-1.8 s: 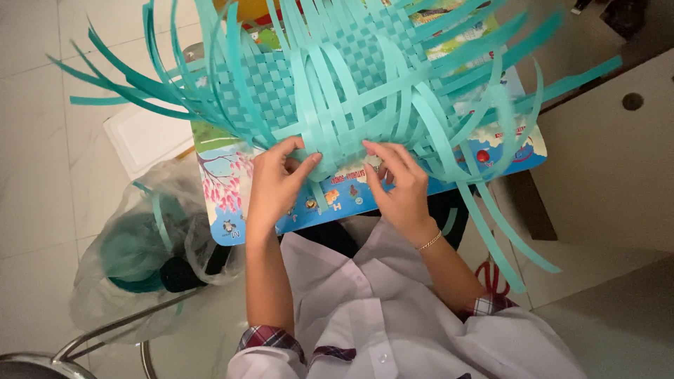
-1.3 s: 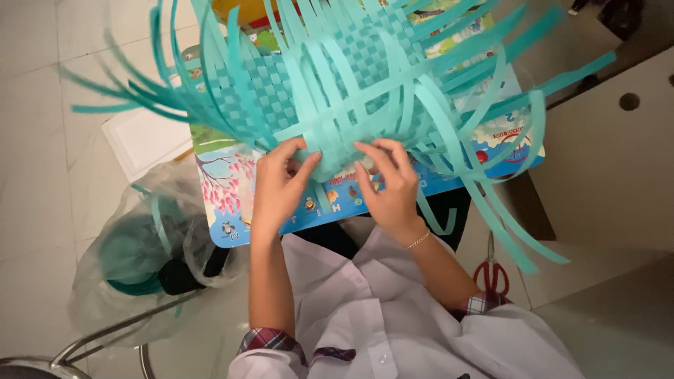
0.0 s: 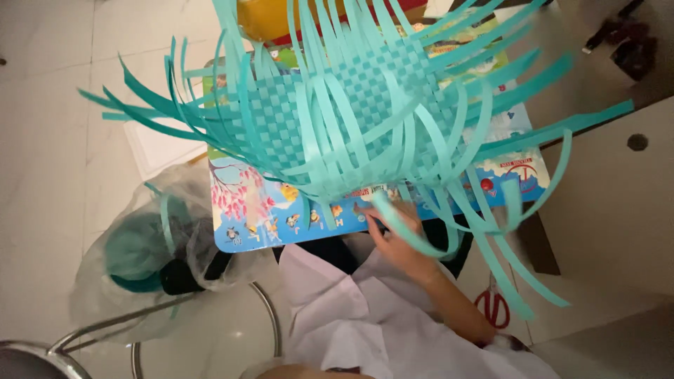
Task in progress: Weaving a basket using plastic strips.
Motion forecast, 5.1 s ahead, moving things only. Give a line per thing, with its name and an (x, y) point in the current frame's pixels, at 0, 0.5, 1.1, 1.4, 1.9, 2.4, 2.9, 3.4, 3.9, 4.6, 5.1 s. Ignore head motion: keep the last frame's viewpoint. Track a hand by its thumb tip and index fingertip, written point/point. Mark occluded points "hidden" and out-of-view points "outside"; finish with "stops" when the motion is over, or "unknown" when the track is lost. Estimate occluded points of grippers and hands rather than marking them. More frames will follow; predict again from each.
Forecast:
left hand: (380, 349)/(405, 309) (328, 193)/(297, 160) (340, 179)/(340, 165) (339, 159)/(348, 145) (353, 155)/(367, 120) (370, 154)/(363, 115) (365, 168)/(358, 125) (367, 162)/(376, 158) (380, 151)/(373, 160) (393, 173)/(391, 156) (391, 157)/(398, 146)
right hand: (364, 213)/(356, 210) (339, 183)/(338, 129) (360, 141)/(355, 112) (410, 124)/(387, 116) (403, 140)/(410, 107) (392, 131)/(395, 111) (361, 156)/(377, 146) (393, 132)/(389, 126) (404, 140)/(431, 111) (407, 139)/(403, 129) (428, 165)/(433, 135)

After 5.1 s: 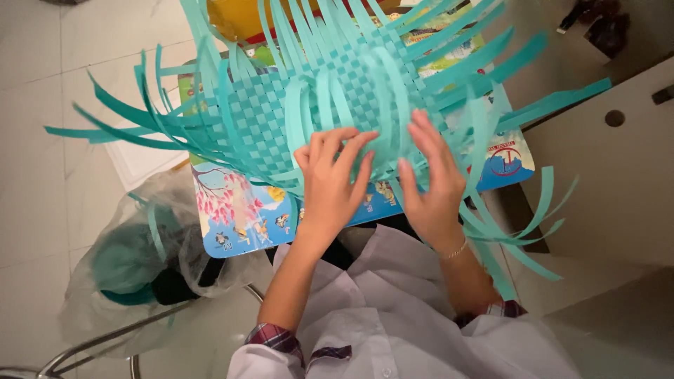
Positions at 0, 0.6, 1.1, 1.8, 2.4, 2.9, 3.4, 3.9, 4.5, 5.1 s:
turquoise partly woven plastic-strip basket: (318, 112) (322, 110) (335, 105) (367, 93) (372, 89) (355, 83) (347, 93) (341, 96) (343, 95) (346, 96)
left hand: (370, 149)/(376, 137) (212, 181)/(206, 167) (262, 149)/(220, 134) (332, 146)/(284, 115) (351, 130)/(306, 95) (338, 140)/(299, 107) (329, 151)/(321, 115) (329, 149)/(327, 141) (323, 142)/(317, 150) (334, 153)/(332, 156)
right hand: (407, 155)/(409, 124) (400, 202)/(397, 184) (395, 176)/(394, 181) (425, 139)/(404, 126) (419, 143)/(395, 125) (383, 142)/(402, 135) (375, 164)/(373, 147) (355, 148)/(367, 148) (383, 131)/(391, 133) (350, 150)/(349, 144)

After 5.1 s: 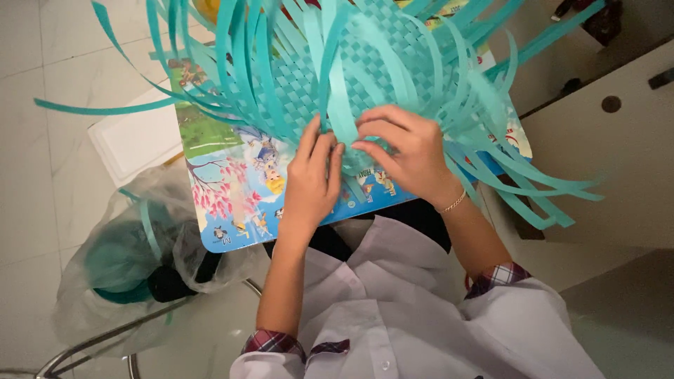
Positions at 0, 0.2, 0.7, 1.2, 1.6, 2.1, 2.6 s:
left hand: (339, 143)/(337, 146) (361, 153)/(341, 148) (365, 151)/(350, 154) (365, 155)/(341, 164) (373, 157)/(354, 163) (372, 159)/(342, 169) (376, 153)/(354, 165)
right hand: (356, 140)/(355, 133) (355, 141)/(353, 134) (383, 119)/(385, 104) (368, 141)/(371, 119) (378, 128)/(383, 128) (395, 137)/(400, 131) (403, 125)/(404, 123)

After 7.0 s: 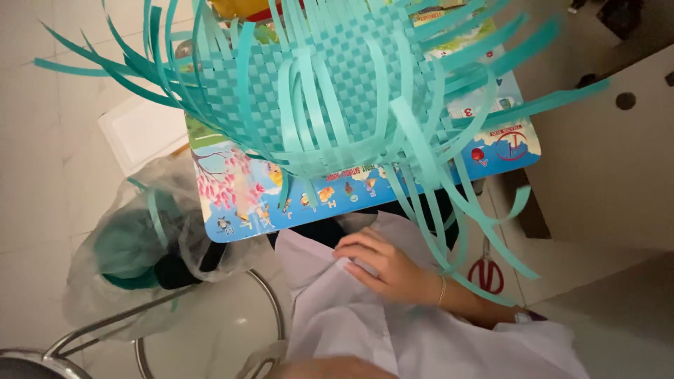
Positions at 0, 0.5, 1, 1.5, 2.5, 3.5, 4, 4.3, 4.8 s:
right hand: (349, 265)/(335, 253) (360, 158)/(352, 140) (419, 220)/(403, 219) (372, 215)/(363, 206) (385, 143)/(387, 143) (379, 135)/(415, 100) (385, 145)/(395, 147) (393, 153)/(393, 140) (407, 166)/(401, 155)

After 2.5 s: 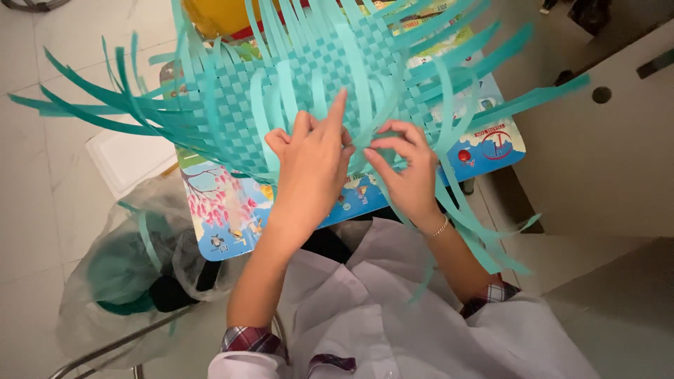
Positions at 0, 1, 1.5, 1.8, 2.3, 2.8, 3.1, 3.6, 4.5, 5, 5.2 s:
turquoise partly woven plastic-strip basket: (305, 105) (304, 101) (302, 104) (300, 105) (302, 106) (292, 113) (291, 111) (284, 113) stops
left hand: (340, 148)/(345, 97) (346, 157)/(355, 159) (356, 141)/(361, 145) (352, 144)/(360, 136) (282, 178)/(274, 164) (300, 190)/(273, 170) (297, 190)/(278, 178) (276, 179)/(273, 182) (249, 177)/(259, 167) (264, 175)/(261, 167) (266, 176)/(264, 173)
right hand: (367, 147)/(368, 148) (360, 140)/(393, 104) (367, 150)/(377, 151) (376, 158)/(374, 144) (390, 169)/(382, 159) (318, 180)/(311, 158) (319, 178)/(313, 171) (362, 163)/(354, 156) (338, 141)/(348, 161) (333, 141)/(329, 143) (336, 147)/(328, 146)

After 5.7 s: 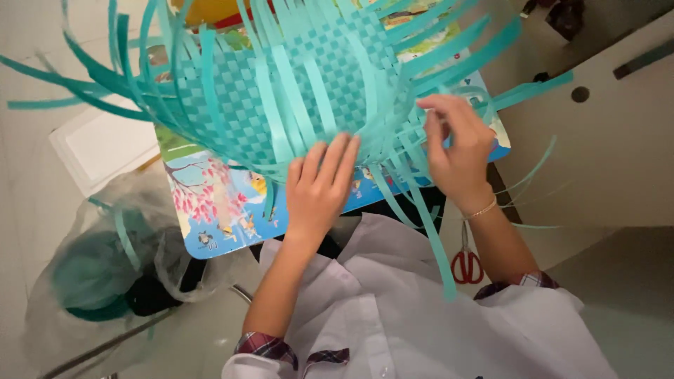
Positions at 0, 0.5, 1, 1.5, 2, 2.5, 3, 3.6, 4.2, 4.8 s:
turquoise partly woven plastic-strip basket: (295, 99) (307, 95) (308, 96) (307, 96) (307, 97) (304, 97) (301, 98) (303, 100) (302, 98) (275, 106)
left hand: (349, 155)/(357, 144) (354, 130)/(359, 129) (355, 129)/(354, 118) (341, 125)/(346, 123) (343, 133)/(348, 133) (327, 125)/(332, 121) (349, 151)/(350, 141) (343, 131)/(335, 138) (244, 168)/(251, 160) (286, 183)/(275, 169)
right hand: (431, 108)/(417, 103) (398, 127)/(399, 127) (408, 116)/(407, 107) (411, 110)/(404, 107) (413, 110)/(410, 116) (418, 117)/(413, 123) (422, 106)/(419, 97) (382, 147)/(393, 116) (425, 108)/(451, 91) (333, 171)/(322, 144)

